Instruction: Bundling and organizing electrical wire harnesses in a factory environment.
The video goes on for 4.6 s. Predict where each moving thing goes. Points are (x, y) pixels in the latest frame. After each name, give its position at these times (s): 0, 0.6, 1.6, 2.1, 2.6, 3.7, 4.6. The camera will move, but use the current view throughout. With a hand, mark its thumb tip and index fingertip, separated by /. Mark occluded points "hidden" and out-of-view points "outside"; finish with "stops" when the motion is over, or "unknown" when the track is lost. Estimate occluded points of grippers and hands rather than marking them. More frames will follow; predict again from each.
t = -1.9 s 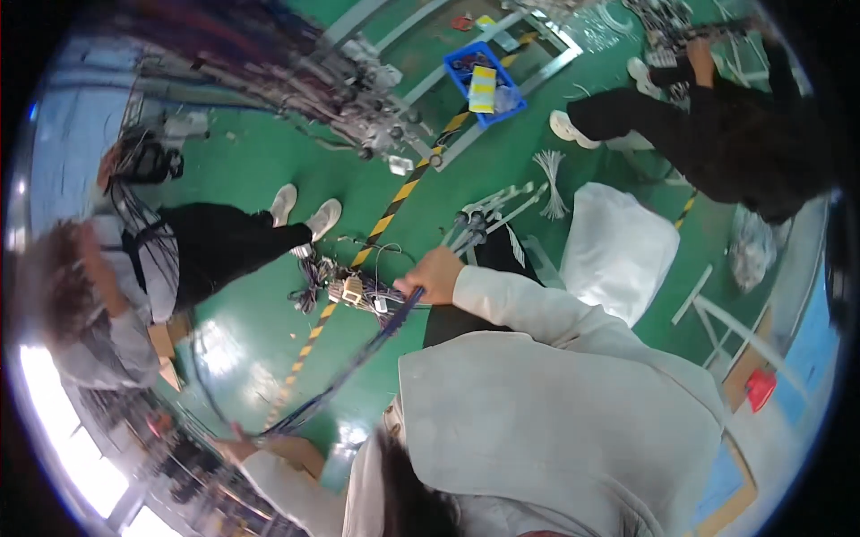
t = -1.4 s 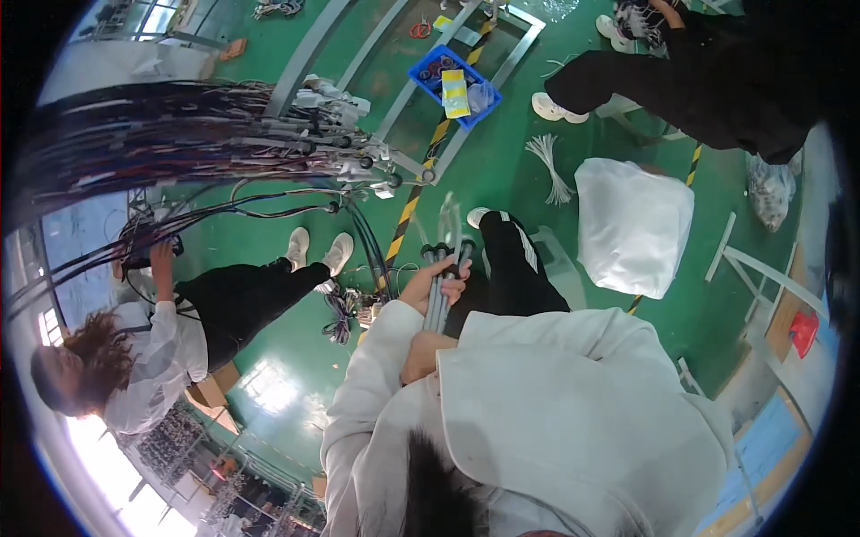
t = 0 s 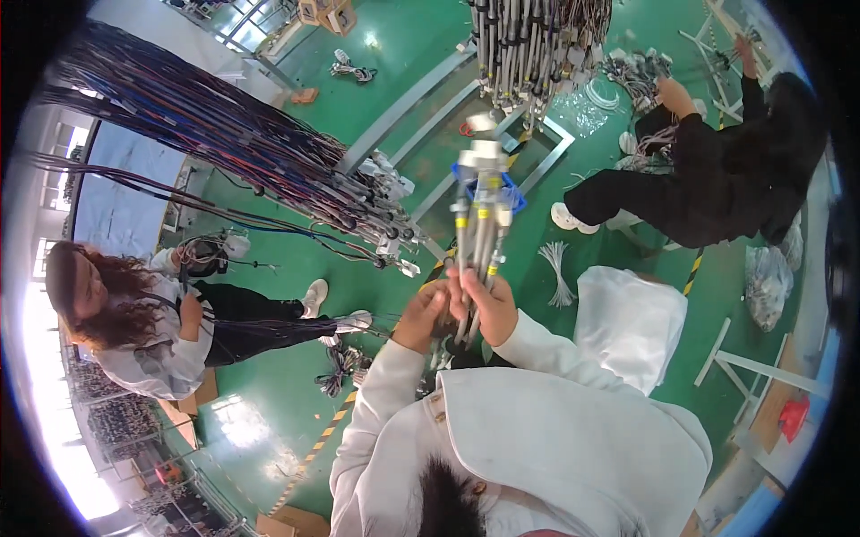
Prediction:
gray-sleeved wire harness bundle with white connectors: (470, 275) (459, 271) (425, 281) (395, 288) (405, 290) (394, 302) (387, 330)
left hand: (441, 297)/(457, 292) (462, 303)/(442, 291) (426, 303)/(426, 294) (403, 292)/(406, 286) (416, 300)/(430, 288) (412, 318)/(426, 312) (417, 385)/(419, 368)
right hand: (471, 272)/(448, 277) (460, 278)/(440, 276) (423, 296)/(420, 291) (424, 292)/(414, 275) (422, 311)/(422, 313) (387, 291)/(362, 278) (369, 355)/(394, 354)

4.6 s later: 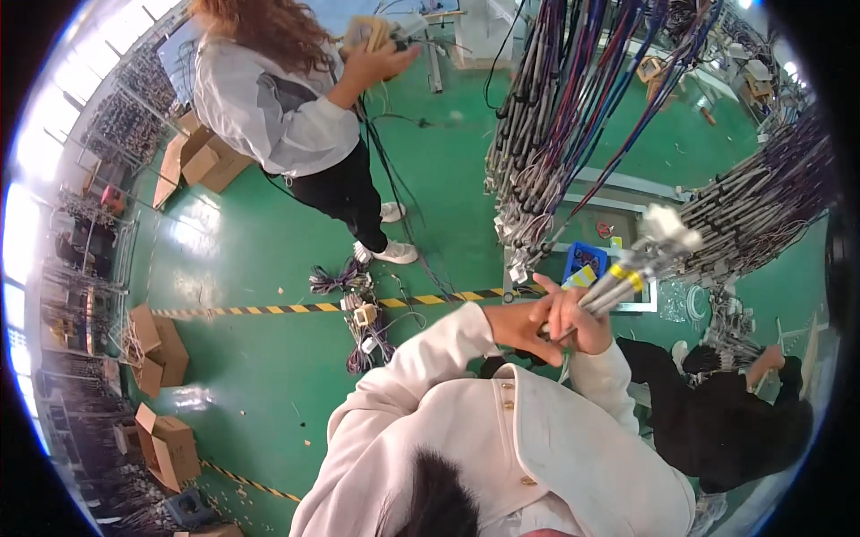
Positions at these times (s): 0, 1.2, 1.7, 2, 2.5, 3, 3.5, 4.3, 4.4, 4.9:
gray-sleeved wire harness bundle with white connectors: (589, 306) (599, 388) (667, 335) (549, 340) (607, 426) (597, 415) (609, 371) (540, 332) (539, 329) (530, 330)
left hand: (560, 361)/(558, 350) (467, 360)/(469, 351) (425, 338)/(442, 373) (466, 262)/(533, 267) (437, 259)/(435, 263) (364, 266)/(365, 272) (368, 288)/(375, 306) (368, 318)/(377, 342) (374, 316)/(381, 341) (365, 295)/(373, 317)
right hand: (573, 310)/(573, 325) (743, 332)/(732, 334) unknown

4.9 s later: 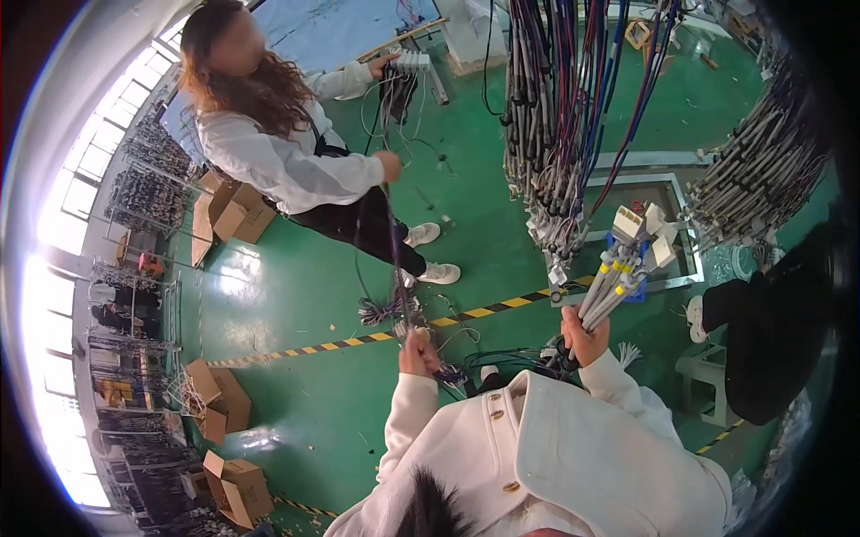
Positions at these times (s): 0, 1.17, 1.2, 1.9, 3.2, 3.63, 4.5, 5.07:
gray-sleeved wire harness bundle with white connectors: (571, 341) (578, 347) (578, 347) (565, 343) (570, 319) (575, 317) (591, 337) (592, 329)
left hand: (407, 330)/(418, 350) (373, 292)/(391, 302) (371, 291)/(389, 301) (397, 307)/(413, 316) (435, 298)/(430, 290) (432, 246)/(429, 240) (509, 241)/(486, 251) (490, 237)/(474, 258)
right hand: (566, 310)/(570, 329) (574, 312)/(577, 333) (573, 313)/(576, 333) (559, 310)/(564, 327) (564, 287)/(558, 300) (568, 290)/(561, 304) (592, 306)/(588, 326) (589, 302)/(585, 317)

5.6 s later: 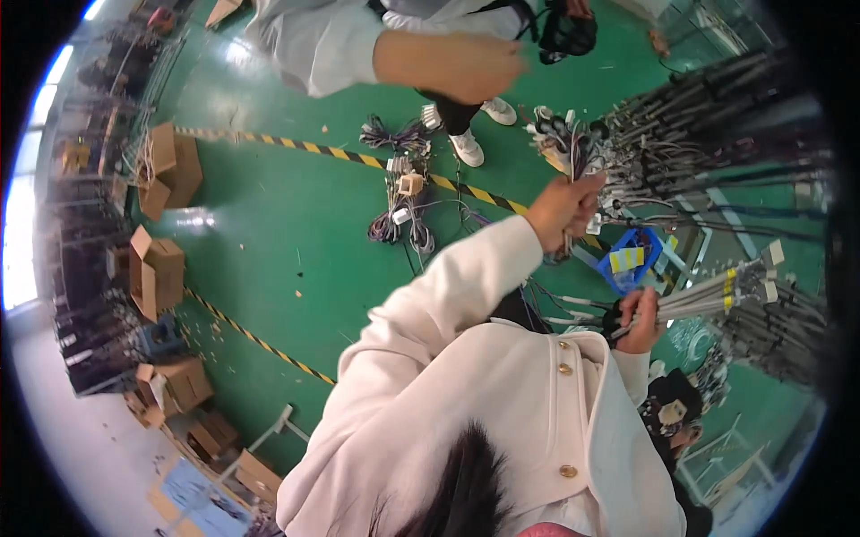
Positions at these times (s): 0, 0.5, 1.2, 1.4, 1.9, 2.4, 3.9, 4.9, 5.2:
gray-sleeved wire harness bundle with white connectors: (638, 313) (596, 305) (546, 250) (528, 248) (533, 284) (531, 269) (599, 180) (625, 235) (604, 194)
left hand: (599, 174)/(577, 201) (545, 179)/(555, 189) (502, 206)/(520, 224) (499, 217)/(510, 238) (518, 248)/(530, 240) (538, 240)/(534, 247) (601, 129)/(602, 144) (634, 253)/(633, 312) (585, 282)/(588, 275)
right hand: (651, 290)/(642, 308) (626, 274)/(612, 280) (541, 220)/(539, 221) (522, 238)/(518, 247) (526, 301)/(528, 278) (522, 296)/(527, 289) (591, 240)/(583, 220) (670, 243)/(621, 231) (612, 242)/(586, 237)

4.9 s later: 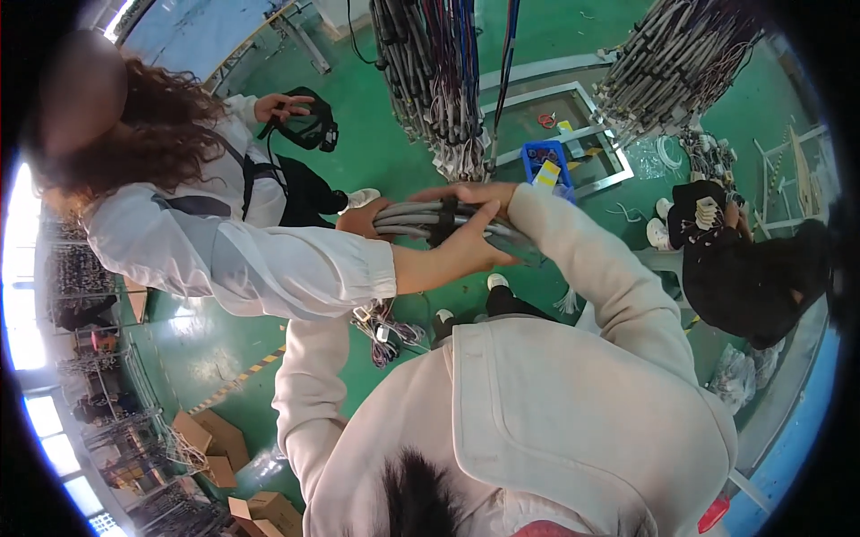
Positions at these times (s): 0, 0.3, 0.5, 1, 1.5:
gray-sleeved wire harness bundle with white connectors: (437, 222) (405, 212) (394, 191) (445, 195) (431, 199)
left hand: (468, 216)/(521, 246) (451, 278)/(454, 270) (435, 246)/(453, 228) (402, 228)/(395, 221) (449, 241)/(430, 228)
right hand: (457, 190)/(432, 223) (452, 227)/(440, 242) (429, 211)/(425, 212) (433, 175)/(427, 172) (416, 154)/(411, 146)

